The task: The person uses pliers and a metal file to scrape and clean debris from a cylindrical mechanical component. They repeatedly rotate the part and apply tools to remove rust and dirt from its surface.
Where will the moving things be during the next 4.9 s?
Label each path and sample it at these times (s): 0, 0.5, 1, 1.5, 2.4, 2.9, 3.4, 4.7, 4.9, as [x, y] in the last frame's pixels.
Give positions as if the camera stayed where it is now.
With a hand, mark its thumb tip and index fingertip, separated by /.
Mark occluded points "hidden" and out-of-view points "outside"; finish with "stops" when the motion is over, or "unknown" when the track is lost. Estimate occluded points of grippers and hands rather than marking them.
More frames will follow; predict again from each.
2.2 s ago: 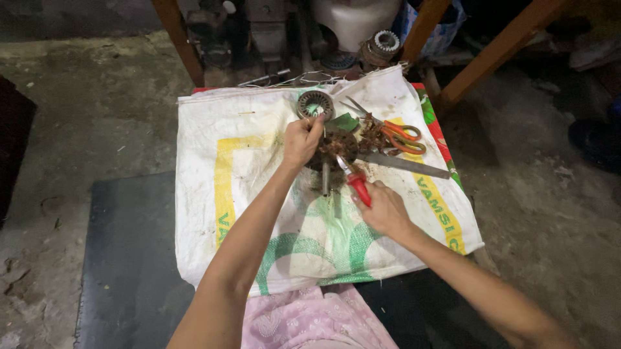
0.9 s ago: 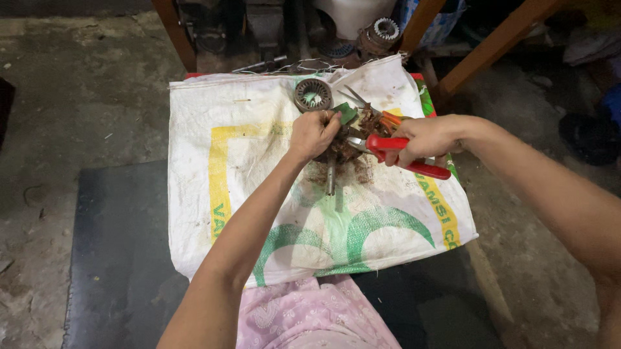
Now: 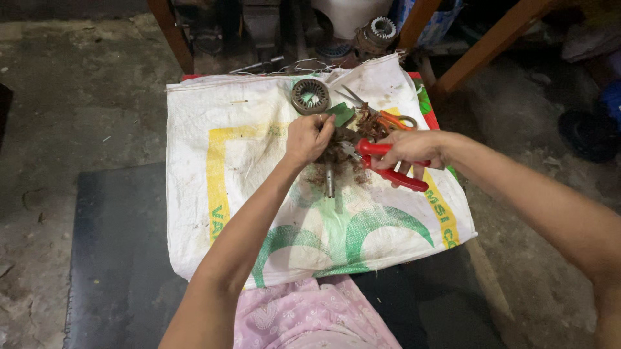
rusty round motor part with shaft: [329, 151] [328, 154] [327, 149] [327, 142] [325, 134] stops
red-handled pliers: [382, 158] [381, 166] [373, 168] [370, 163] [366, 153] [363, 153] [355, 151] [385, 132] [383, 132]
left hand: [334, 116]/[326, 130] [351, 128]/[329, 138] [347, 121]/[332, 130] [347, 111]/[326, 125] [342, 98]/[317, 115] [338, 96]/[318, 118] [323, 95]/[316, 116] [336, 101]/[318, 126] [339, 102]/[323, 122]
right hand: [372, 169]/[372, 169] [382, 186]/[384, 184] [378, 193]/[382, 185] [380, 183]/[386, 176] [373, 174]/[379, 168] [370, 176]/[373, 163] [362, 171]/[368, 157] [397, 144]/[403, 131] [391, 146]/[395, 123]

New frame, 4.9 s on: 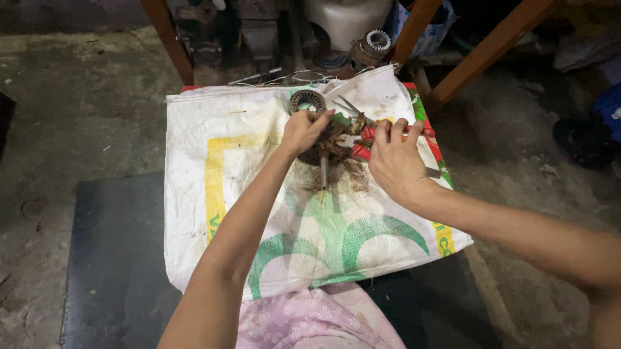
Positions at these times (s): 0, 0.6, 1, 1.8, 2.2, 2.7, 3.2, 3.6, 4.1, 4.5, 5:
rusty round motor part with shaft: [322, 145] [322, 147] [326, 161] [321, 164] [321, 159] [321, 162] [321, 163] [320, 162] [323, 163] [326, 164] [329, 169]
red-handled pliers: [376, 142] [378, 144] [380, 158] [378, 158] [375, 157] [378, 167] [391, 177] [384, 168] [381, 164] stops
left hand: [333, 113]/[319, 133] [338, 118]/[323, 130] [346, 129]/[328, 140] [339, 132]/[324, 143] [327, 122]/[319, 136] [337, 136]/[328, 143] [338, 140]/[328, 146] [336, 138]/[331, 138] [339, 137]/[334, 139] [343, 137]/[331, 141] [346, 136]/[334, 145]
right hand: [384, 155]/[387, 133] [390, 156]/[394, 147] [404, 171]/[394, 155] [399, 166]/[392, 146] [391, 160]/[386, 142] [395, 173]/[391, 162] [399, 202]/[390, 197] [402, 184]/[403, 172] [387, 180]/[396, 166] [393, 176]/[397, 168] [406, 180]/[401, 147]

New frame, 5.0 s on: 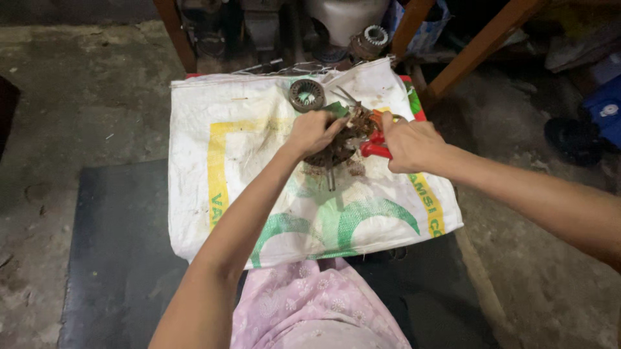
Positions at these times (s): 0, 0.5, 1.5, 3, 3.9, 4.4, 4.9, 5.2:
red-handled pliers: [380, 143] [382, 139] [371, 136] [379, 162] [376, 143] [376, 136] [376, 136] [373, 132]
left hand: [345, 119]/[334, 128] [345, 121]/[331, 129] [328, 107]/[320, 119] [316, 115]/[312, 130] [323, 119]/[316, 132] [326, 117]/[327, 119] stops
right hand: [400, 160]/[397, 130] [399, 148]/[398, 130] [385, 145]/[384, 128] [386, 180]/[394, 174] [386, 159]/[389, 154] [389, 151]/[388, 146] [385, 147]/[385, 143] [381, 142]/[388, 142]

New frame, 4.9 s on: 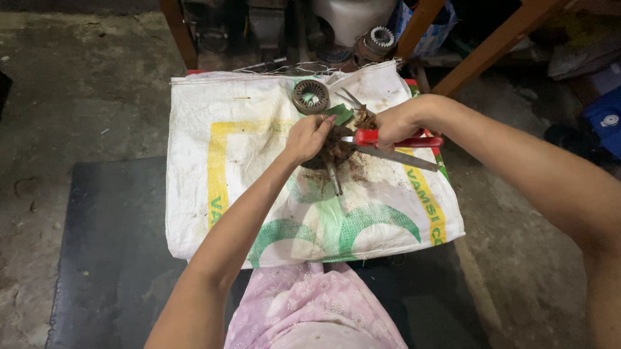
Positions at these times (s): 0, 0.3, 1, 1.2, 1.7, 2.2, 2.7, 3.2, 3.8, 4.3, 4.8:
red-handled pliers: [381, 140] [379, 135] [386, 145] [386, 145] [384, 150] [380, 152] [372, 157] [367, 148] [379, 150] [371, 141] [375, 139]
left hand: [332, 120]/[331, 124] [333, 120]/[333, 120] [339, 123]/[337, 126] [339, 122]/[330, 130] [337, 121]/[330, 128] [337, 121]/[329, 129] [331, 115]/[316, 129] [314, 110]/[307, 132] [320, 111]/[311, 132] [324, 112]/[316, 129] [340, 113]/[327, 129]
right hand: [390, 151]/[390, 146] [386, 146]/[392, 146] [381, 158]/[385, 154] [378, 161]/[383, 158] [378, 164]/[385, 164] [373, 175]/[390, 165] [369, 177]/[380, 166] [376, 157]/[377, 154] [392, 171]/[391, 152] [374, 157]/[379, 137] [382, 148]/[390, 136]

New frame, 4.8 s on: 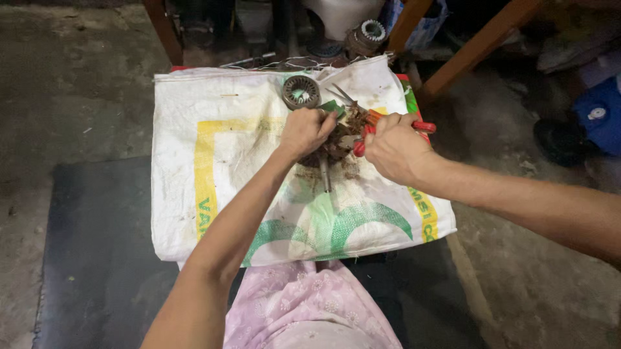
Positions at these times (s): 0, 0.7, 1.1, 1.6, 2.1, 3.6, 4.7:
red-handled pliers: [374, 139] [382, 135] [379, 134] [374, 138] [373, 142] [381, 152] [381, 152]
left hand: [338, 112]/[325, 128] [352, 121]/[331, 124] [335, 104]/[330, 115] [331, 99]/[322, 116] [337, 107]/[325, 110] [332, 120]/[323, 131] [335, 122]/[321, 134]
right hand: [380, 147]/[389, 135] [403, 141]/[404, 124] [401, 141]/[400, 127] [390, 150]/[394, 131] [383, 154]/[388, 132] [392, 167]/[394, 166] [392, 166]/[383, 160]

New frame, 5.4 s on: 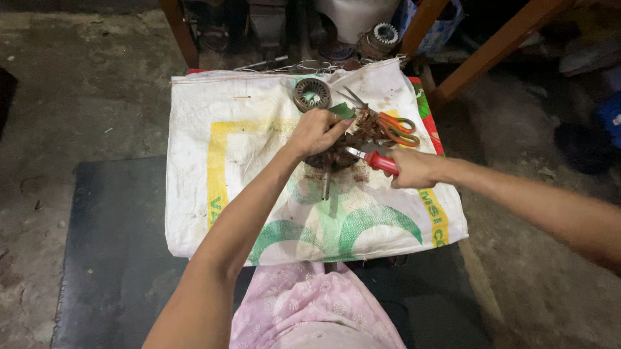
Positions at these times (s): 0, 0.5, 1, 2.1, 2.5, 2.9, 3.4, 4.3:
rusty round motor part with shaft: [329, 154] [322, 146] [318, 145] [316, 147] [318, 142] [324, 146] stops
red-handled pliers: [382, 163] [367, 149] [358, 155] [368, 163] [365, 185] [363, 201] stops
flat metal file: [380, 149] [380, 149] [380, 149] [380, 149] [380, 149] [398, 156] [402, 172] [449, 140]
left hand: [350, 122]/[334, 134] [318, 108]/[311, 123] [310, 108]/[306, 130] [311, 115]/[299, 134] [309, 109]/[299, 132] [332, 110]/[328, 119] [332, 111]/[311, 131] [335, 106]/[318, 127]
right hand: [397, 187]/[393, 172] [386, 161]/[382, 143] [375, 161]/[370, 146] [383, 184]/[378, 167] [364, 202]/[373, 183] [387, 160]/[398, 141] [396, 171]/[402, 166] [418, 143]/[433, 139]

